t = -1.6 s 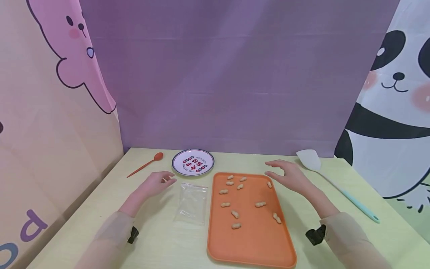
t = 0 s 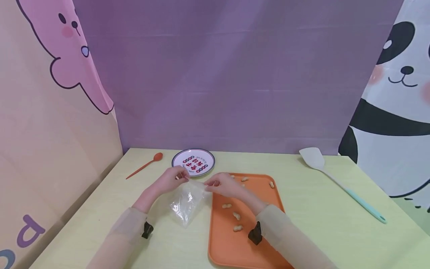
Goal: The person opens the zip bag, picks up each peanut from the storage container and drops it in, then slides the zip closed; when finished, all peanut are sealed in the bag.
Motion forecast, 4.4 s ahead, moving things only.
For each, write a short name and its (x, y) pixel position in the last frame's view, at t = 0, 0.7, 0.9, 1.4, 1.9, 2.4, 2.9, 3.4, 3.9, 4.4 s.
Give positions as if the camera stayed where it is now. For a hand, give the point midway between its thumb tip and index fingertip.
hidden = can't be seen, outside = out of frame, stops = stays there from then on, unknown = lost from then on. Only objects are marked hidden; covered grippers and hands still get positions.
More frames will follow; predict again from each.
clear plastic zip bag: (187, 202) (193, 198) (194, 196) (199, 190) (202, 185) (198, 188) (197, 188) (201, 188) stops
left hand: (198, 178) (208, 176) (211, 177) (212, 178) (208, 178) (204, 178) (199, 179) (216, 180) (215, 185) (215, 184)
right hand: (213, 184) (213, 181) (214, 181) (215, 178) (219, 177) (214, 182) (217, 182) (215, 182) (217, 184) (219, 183)

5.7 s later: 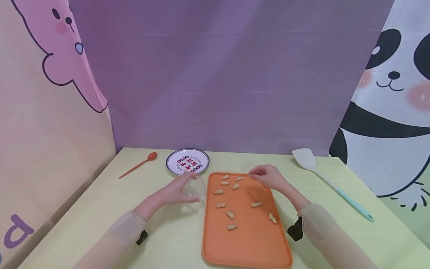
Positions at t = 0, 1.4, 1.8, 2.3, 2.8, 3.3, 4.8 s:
peanut in shell: hidden (258, 185) (257, 187) (249, 181) (230, 179) (207, 187) hidden
right hand: (257, 173) (264, 182) (263, 186) (254, 180) (237, 178) (218, 189) (247, 189)

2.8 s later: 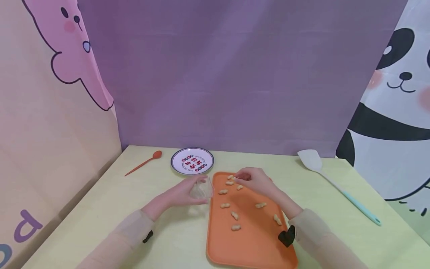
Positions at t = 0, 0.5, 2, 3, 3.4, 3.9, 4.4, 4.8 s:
peanut in shell: (234, 179) (212, 187) hidden hidden hidden hidden hidden hidden
peanut in shell: (261, 205) (261, 205) (261, 205) (260, 207) (260, 207) (257, 199) (241, 190) (224, 189)
right hand: (241, 179) (222, 189) (252, 190) (267, 205) (269, 206) (265, 199) (249, 190) (234, 190)

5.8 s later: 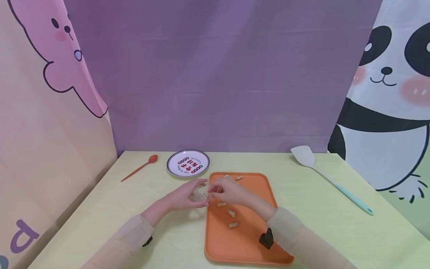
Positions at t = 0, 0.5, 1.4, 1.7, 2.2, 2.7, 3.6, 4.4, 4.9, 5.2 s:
peanut in shell: (273, 215) (273, 215) (273, 215) (273, 215) (264, 214) (262, 214) (262, 212) (244, 198) (225, 193) (215, 194)
right hand: (217, 192) (228, 189) (267, 203) (273, 209) (270, 211) (269, 211) (270, 211) (252, 198) (234, 194) (225, 194)

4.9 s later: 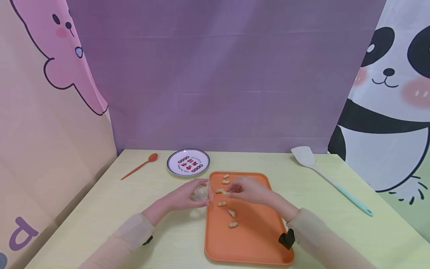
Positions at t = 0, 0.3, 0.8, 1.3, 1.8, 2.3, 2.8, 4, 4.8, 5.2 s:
peanut in shell: (226, 193) (215, 193) (204, 197) hidden hidden hidden hidden hidden hidden hidden
right hand: (235, 193) (226, 194) (219, 195) (220, 193) (233, 182) (242, 177) (246, 175) (248, 180) stops

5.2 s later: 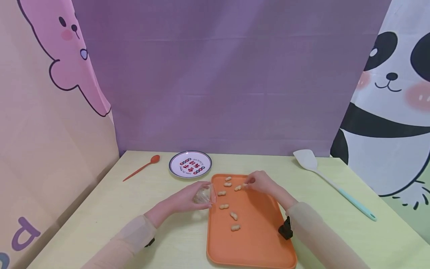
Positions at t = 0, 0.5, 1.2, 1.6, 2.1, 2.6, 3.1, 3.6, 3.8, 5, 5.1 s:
peanut in shell: (244, 185) (233, 185) (210, 194) hidden hidden hidden hidden hidden hidden hidden hidden
right hand: (251, 183) (241, 185) (222, 194) (219, 193) (223, 190) (235, 183) (244, 182) (244, 187) stops

